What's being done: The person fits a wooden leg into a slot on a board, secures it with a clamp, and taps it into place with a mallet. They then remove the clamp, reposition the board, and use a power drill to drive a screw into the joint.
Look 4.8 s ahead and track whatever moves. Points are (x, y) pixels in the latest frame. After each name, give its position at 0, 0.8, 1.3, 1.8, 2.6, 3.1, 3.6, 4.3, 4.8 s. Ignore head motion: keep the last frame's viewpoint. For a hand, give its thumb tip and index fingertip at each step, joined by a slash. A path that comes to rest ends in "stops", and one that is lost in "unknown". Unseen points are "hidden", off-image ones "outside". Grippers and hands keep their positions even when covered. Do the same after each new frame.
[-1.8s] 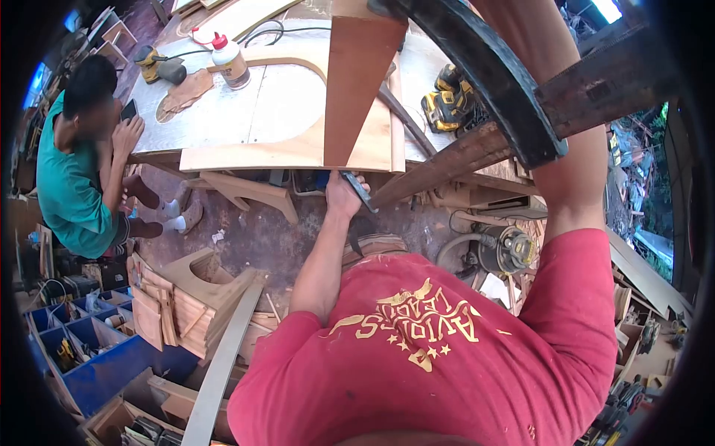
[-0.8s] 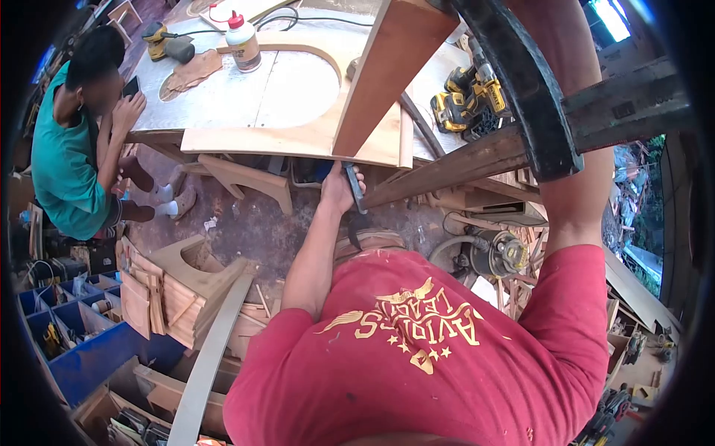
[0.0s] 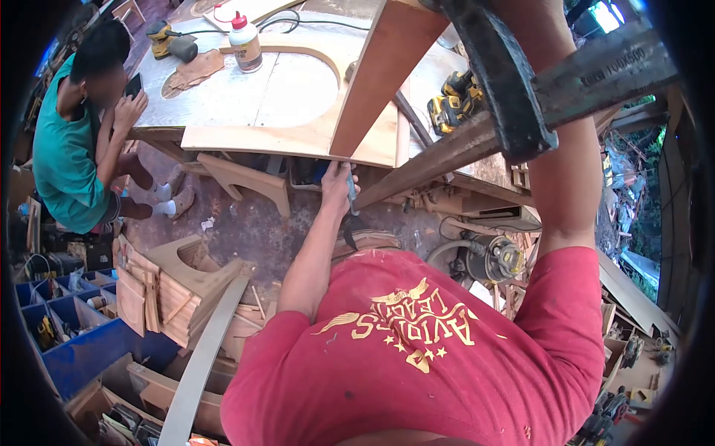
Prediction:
metal bar clamp with red handle: (514, 117) (514, 110) (477, 122) (492, 105) (456, 112) (400, 126) (239, 143) (256, 133) (293, 126)

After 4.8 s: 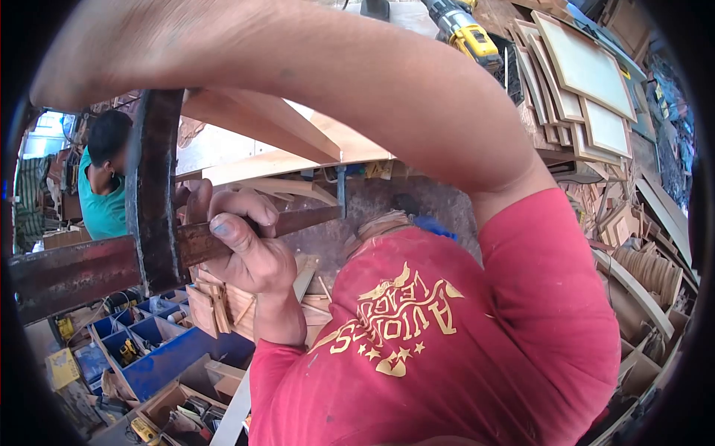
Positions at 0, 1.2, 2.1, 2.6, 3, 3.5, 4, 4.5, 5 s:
metal bar clamp with red handle: (156, 251) (171, 240) (155, 277) stops
wooden mallet: hidden hidden (341, 61) (315, 101) (312, 111) (312, 112) (313, 110) (310, 106) (381, 115)
left hand: (215, 226)/(200, 170) (174, 262)/(127, 171) (257, 250)/(167, 243) (292, 204)/(239, 151) (291, 207)/(250, 151) (293, 203)/(256, 149) (291, 208)/(258, 156) (290, 210)/(258, 159) (275, 244)/(197, 142)

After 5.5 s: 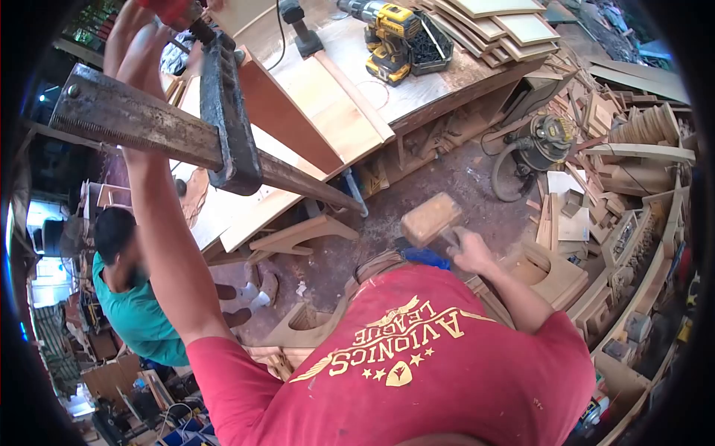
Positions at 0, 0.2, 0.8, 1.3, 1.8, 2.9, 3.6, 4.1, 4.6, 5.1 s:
metal bar clamp with red handle: (232, 151) (235, 142) (265, 140) (240, 161) (252, 182) (257, 193) (263, 186) (298, 113) (171, 173) (173, 202)
wooden mallet: (431, 219) (399, 235) (219, 264) (192, 220) (184, 229) (205, 240) (235, 264) (371, 251) (482, 174) (451, 72)
left hand: (144, 39)/outside outside (225, 12)/(254, 33) (215, 25)/(247, 49) (220, 20)/(248, 45) (217, 17)/(253, 40) (225, 16)/(261, 29) (223, 7)/(252, 4) (198, 23)/(248, 22) (192, 31)/(239, 21)
right hand: (449, 248)/(451, 233) (429, 260)/(430, 242) (325, 278)/(335, 257) (302, 222)/(314, 210) (294, 226)/(307, 214) (304, 233)/(319, 222) (324, 277)/(337, 263) (410, 270)/(425, 256) (467, 233)/(476, 216) (440, 163)/(442, 140)

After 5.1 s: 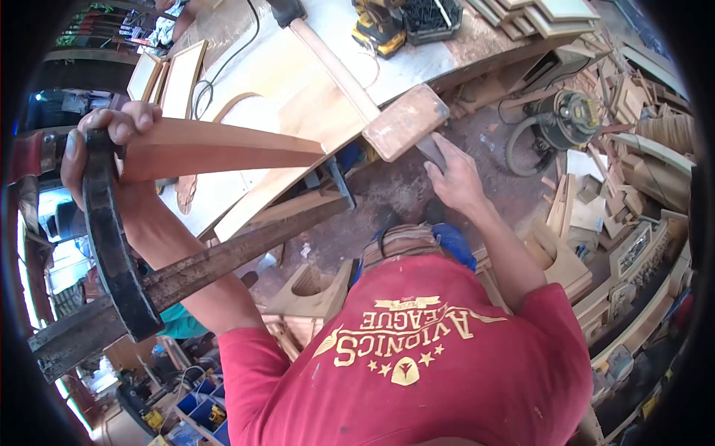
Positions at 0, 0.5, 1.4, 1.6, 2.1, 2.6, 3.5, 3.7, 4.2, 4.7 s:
metal bar clamp with red handle: (128, 299) (143, 300) (104, 245) (108, 276) (138, 305) (135, 301) (123, 292) (122, 291) (119, 288) (148, 299)
wooden mallet: (404, 123) (264, 113) (265, 28) (262, 37) (253, 54) (206, 62) (243, 94) (239, 103) (235, 99) (255, 91)
tapered wooden leg: (218, 147) (190, 160) (189, 104) (175, 118) (169, 148) (168, 146) (187, 126) (182, 127) (181, 124) (187, 156)
left hand: (69, 149)/(101, 115) (70, 143)/(102, 114) (69, 180)/(94, 118) (69, 174)/(97, 117) (69, 168)/(97, 119) (69, 164)/(98, 118) (70, 172)/(95, 116) (71, 174)/(94, 118) (70, 168)/(94, 112) (72, 143)/(105, 102)
right hand: (431, 167)/(437, 138) (354, 117)/(349, 92) (325, 65)/(324, 47) (327, 66)/(324, 47) (334, 84)/(323, 61) (340, 132)/(324, 111) (315, 99)/(301, 90) (311, 106)/(296, 99) (309, 105)/(293, 99) (339, 99)/(332, 83)

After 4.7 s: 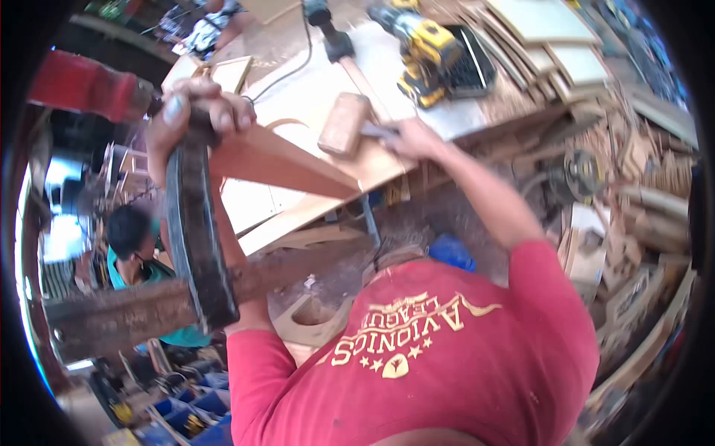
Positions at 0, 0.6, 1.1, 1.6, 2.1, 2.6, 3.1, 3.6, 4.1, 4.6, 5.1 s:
metal bar clamp with red handle: (209, 292) (200, 289) (198, 292) (202, 294) (202, 209) (355, 178) (298, 266) (309, 255) (313, 253) (364, 181) (160, 236)
wooden mallet: (344, 124) (320, 151) (333, 142) (403, 120) (411, 280) (236, 306) (204, 287) (214, 293) (213, 294) (238, 316) (453, 274)
tapered wooden leg: (285, 165) (286, 171) (295, 158) (293, 160) (287, 195) (282, 181) (239, 215) (249, 212) (253, 210) (291, 185) (296, 171)
left hand: (157, 108)/(209, 83) (158, 110)/(206, 88) (156, 123)/(201, 93) (152, 120)/(210, 83) (174, 82)/(208, 96) (202, 53)/(228, 36) (162, 118)/(196, 122) (170, 105)/(204, 114) (177, 96)/(213, 108) (207, 43)/(240, 25) (165, 80)/(205, 75)
right hand: (382, 142)/(377, 125) (359, 149)/(347, 137) (358, 149)/(346, 139) (413, 160)/(411, 142) (423, 286)/(435, 278) (312, 278)/(326, 258) (306, 264)/(320, 242) (318, 266)/(331, 243) (318, 272)/(330, 247) (328, 285)/(342, 262) (444, 302)/(461, 285)

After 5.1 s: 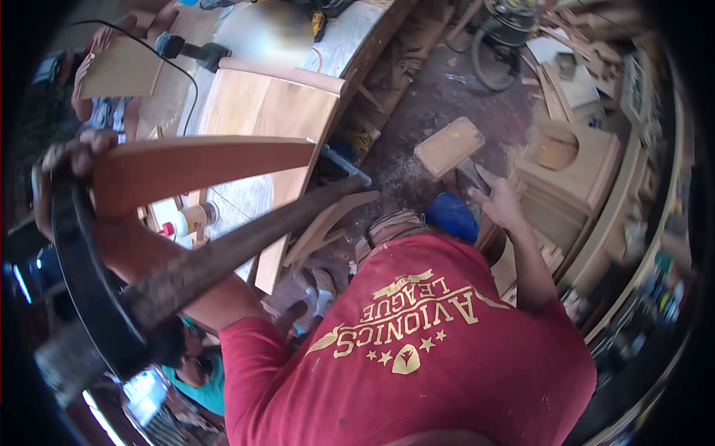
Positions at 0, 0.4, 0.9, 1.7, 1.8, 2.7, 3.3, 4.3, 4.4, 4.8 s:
metal bar clamp with red handle: (123, 318) (129, 352) (133, 346) (155, 269) (169, 230) (175, 200) (200, 217) (222, 105) (217, 117) (144, 302)
wooden mallet: (449, 147) (446, 72) (369, 82) (421, 143) (433, 186) (261, 235) (280, 208) (393, 218) (430, 201) (473, 13)
tapered wooden leg: (201, 165) (203, 145) (174, 137) (149, 214) (128, 226) (172, 220) (170, 225) (189, 182) (188, 183) (181, 148)
left hand: (46, 184)/(64, 153) (44, 216)/(63, 171) (44, 212)/(63, 155) (43, 170)/(70, 149) (48, 164)/(72, 140) (51, 153)/(70, 136) (37, 170)/(59, 139) (68, 125)/(64, 94) (74, 126)/(69, 95) (43, 175)/(67, 143)
right hand: (472, 194)/(476, 166) (488, 103)/(481, 79) (426, 102)/(410, 74) (433, 193)/(437, 165) (423, 231)/(433, 204) (302, 260)/(283, 231) (324, 240)/(304, 210) (426, 261)/(422, 226) (455, 247)/(458, 210) (498, 73)/(504, 40)

